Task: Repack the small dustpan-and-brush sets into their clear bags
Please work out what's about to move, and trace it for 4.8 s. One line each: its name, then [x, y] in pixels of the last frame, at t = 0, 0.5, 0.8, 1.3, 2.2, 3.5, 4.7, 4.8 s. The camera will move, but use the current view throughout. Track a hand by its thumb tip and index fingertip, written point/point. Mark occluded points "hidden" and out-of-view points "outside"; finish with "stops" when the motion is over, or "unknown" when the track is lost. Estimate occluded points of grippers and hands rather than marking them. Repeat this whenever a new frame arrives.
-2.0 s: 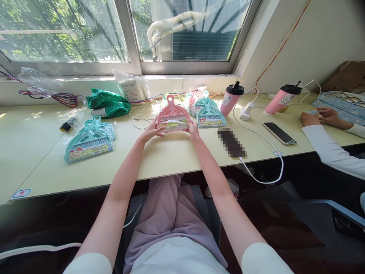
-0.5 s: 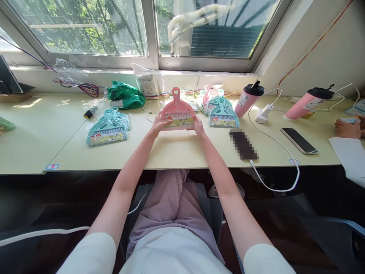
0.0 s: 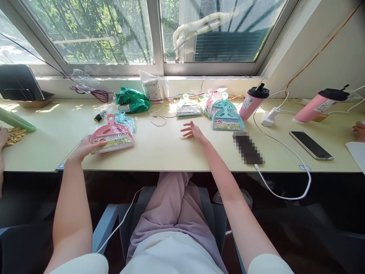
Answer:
bagged pink dustpan-and-brush set: [146, 124] [114, 132] [126, 120] stops
teal dustpan: [227, 119] [227, 119] [227, 119] [222, 112] [181, 120] [172, 117] [181, 120] [181, 119]
small teal brush: [227, 119] [227, 119] [227, 119] [221, 113] [181, 121] [173, 118] [181, 120] [181, 119]
colorful printed label card: [227, 126] [227, 126] [227, 126] [222, 121] [179, 129] [175, 124] [184, 125] [184, 125]
clear plastic bag: [227, 120] [227, 120] [227, 120] [221, 114] [182, 122] [173, 120] [180, 121] [180, 121]
right hand: [190, 118]/[183, 125] [191, 121]/[187, 124] [204, 126]/[212, 117] [210, 120]/[209, 115] [185, 128]/[182, 130] [181, 130]/[180, 132] [185, 123]/[190, 123] [185, 123]/[190, 123]

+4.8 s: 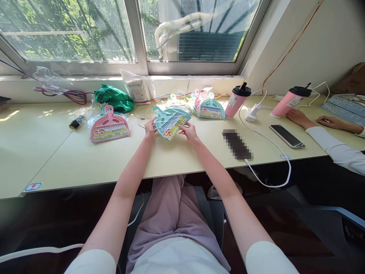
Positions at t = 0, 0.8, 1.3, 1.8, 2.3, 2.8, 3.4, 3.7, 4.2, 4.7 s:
teal dustpan: [172, 122] [167, 136] [168, 134] [170, 131] [186, 116] [180, 116] [167, 120] [171, 124] [176, 129] [176, 132]
small teal brush: [172, 122] [168, 136] [170, 134] [171, 131] [187, 116] [180, 116] [167, 121] [171, 125] [175, 130] [175, 132]
colorful printed label card: [176, 127] [177, 137] [178, 134] [179, 131] [191, 121] [187, 120] [198, 123] [201, 123] [201, 126] [200, 130]
clear plastic bag: [171, 123] [165, 139] [165, 138] [161, 135] [141, 114] [145, 116] stops
left hand: [153, 119]/[157, 118] [157, 124]/[157, 125] [156, 124]/[156, 125] [157, 125]/[156, 125] [136, 114]/[133, 114] [160, 115]/[160, 111] [155, 113]/[158, 117] [162, 115]/[164, 119] [170, 119]/[172, 124] [172, 120]/[171, 128]
right hand: [176, 125]/[181, 125] [176, 135]/[177, 133] [178, 133]/[179, 130] [179, 130]/[180, 128] [193, 120]/[196, 121] [187, 118]/[190, 120] [200, 127]/[202, 117] [206, 123]/[204, 120] [183, 124]/[182, 124] [178, 126]/[179, 125]

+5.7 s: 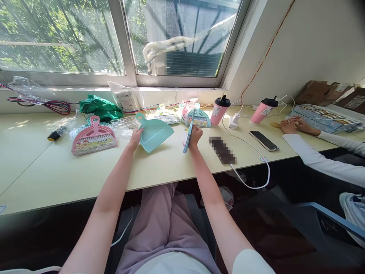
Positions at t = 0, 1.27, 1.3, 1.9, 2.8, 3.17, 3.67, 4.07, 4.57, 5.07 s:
teal dustpan: [154, 132] [158, 142] [158, 142] [148, 126] [167, 138] [167, 139] [167, 139] [167, 137] [160, 133] [158, 131]
small teal brush: hidden [183, 142] [183, 142] [181, 129] [167, 138] [167, 139] [167, 139] [167, 137] [160, 133] [158, 131]
left hand: [147, 126]/[148, 131] [151, 135]/[150, 136] [151, 134]/[150, 134] [138, 120]/[138, 121] [164, 133]/[166, 128] [164, 132]/[165, 130] [164, 133]/[165, 130] [162, 132]/[163, 128] [155, 132]/[152, 127] [156, 132]/[151, 126]

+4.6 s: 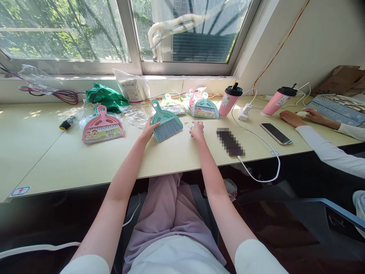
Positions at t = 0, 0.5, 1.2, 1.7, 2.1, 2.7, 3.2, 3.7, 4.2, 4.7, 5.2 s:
teal dustpan: [165, 123] [163, 121] [166, 121] [169, 120] [170, 120] [171, 121] [170, 119] [171, 120] [174, 118] stops
small teal brush: [166, 124] [164, 122] [166, 121] [169, 120] [170, 120] [171, 121] [170, 119] [171, 120] [174, 118] stops
colorful printed label card: [190, 127] [190, 125] [177, 123] [176, 126] [176, 125] [176, 126] [174, 126] [175, 126] [179, 124] [181, 123] [182, 123]
left hand: [161, 122]/[157, 118] [161, 122]/[157, 116] [166, 122]/[161, 119] [170, 128]/[165, 117] [169, 128]/[164, 118] [169, 127]/[164, 117] [167, 126]/[162, 115] [168, 127]/[163, 115] [153, 115]/[152, 110] [148, 122]/[142, 118] [153, 131]/[155, 127]
right hand: [191, 132]/[191, 123] [188, 126]/[189, 124] [174, 124]/[179, 126] [175, 124]/[180, 128] [175, 125]/[180, 127] [177, 122]/[180, 120] [175, 124]/[176, 123] [175, 126]/[177, 124] [177, 124]/[180, 122] [180, 124]/[183, 122] [181, 124]/[184, 122]

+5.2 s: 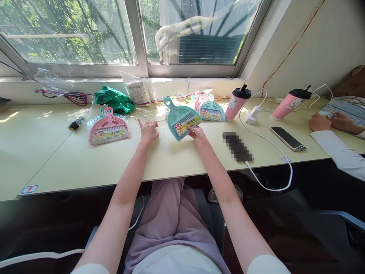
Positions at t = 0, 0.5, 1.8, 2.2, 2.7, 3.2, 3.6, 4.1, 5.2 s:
clear plastic bag: [147, 122] [141, 121] [159, 115] [175, 123] [177, 121] [180, 120] [185, 117] [179, 124] [181, 126]
left hand: [158, 133]/[160, 129] [140, 123]/[145, 120] [164, 117]/[156, 109] [174, 126]/[176, 122] [176, 128]/[165, 114] [179, 129]/[166, 114] [179, 129]/[181, 122] [179, 131]/[173, 117] [181, 133]/[174, 118]
right hand: [186, 126]/[190, 124] [186, 126]/[190, 124] [181, 125]/[185, 124] [187, 123]/[191, 123] [182, 125]/[186, 123] [188, 122]/[190, 120] [193, 120]/[194, 118] [188, 124]/[188, 122] [188, 120]/[189, 123]

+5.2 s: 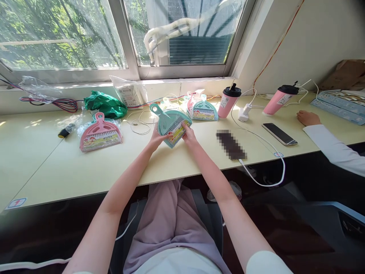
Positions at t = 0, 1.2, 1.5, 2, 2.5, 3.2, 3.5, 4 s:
teal dustpan: [173, 126] [180, 115] [173, 123] [173, 123] [170, 123] [170, 124] [171, 123] [173, 121]
small teal brush: [173, 126] [180, 115] [173, 123] [173, 123] [170, 123] [170, 124] [171, 123] [173, 121]
colorful printed label card: [178, 133] [183, 123] [177, 131] [178, 132] [176, 129] [177, 129] [177, 127] [177, 126]
clear plastic bag: [173, 128] [180, 118] [173, 125] [173, 125] [171, 125] [171, 126] [172, 125] [174, 122]
left hand: [173, 135]/[166, 120] [174, 136]/[178, 126] [172, 133]/[170, 124] [173, 135]/[172, 126] [171, 132]/[168, 123] [170, 132]/[168, 125] [171, 132]/[168, 122] [173, 131]/[171, 124]
right hand: [181, 122]/[181, 124] [185, 121]/[188, 117] [178, 126]/[180, 123] [182, 121]/[183, 122] [178, 122]/[179, 121] [177, 130]/[179, 122] [177, 128]/[181, 123] [178, 126]/[184, 123]

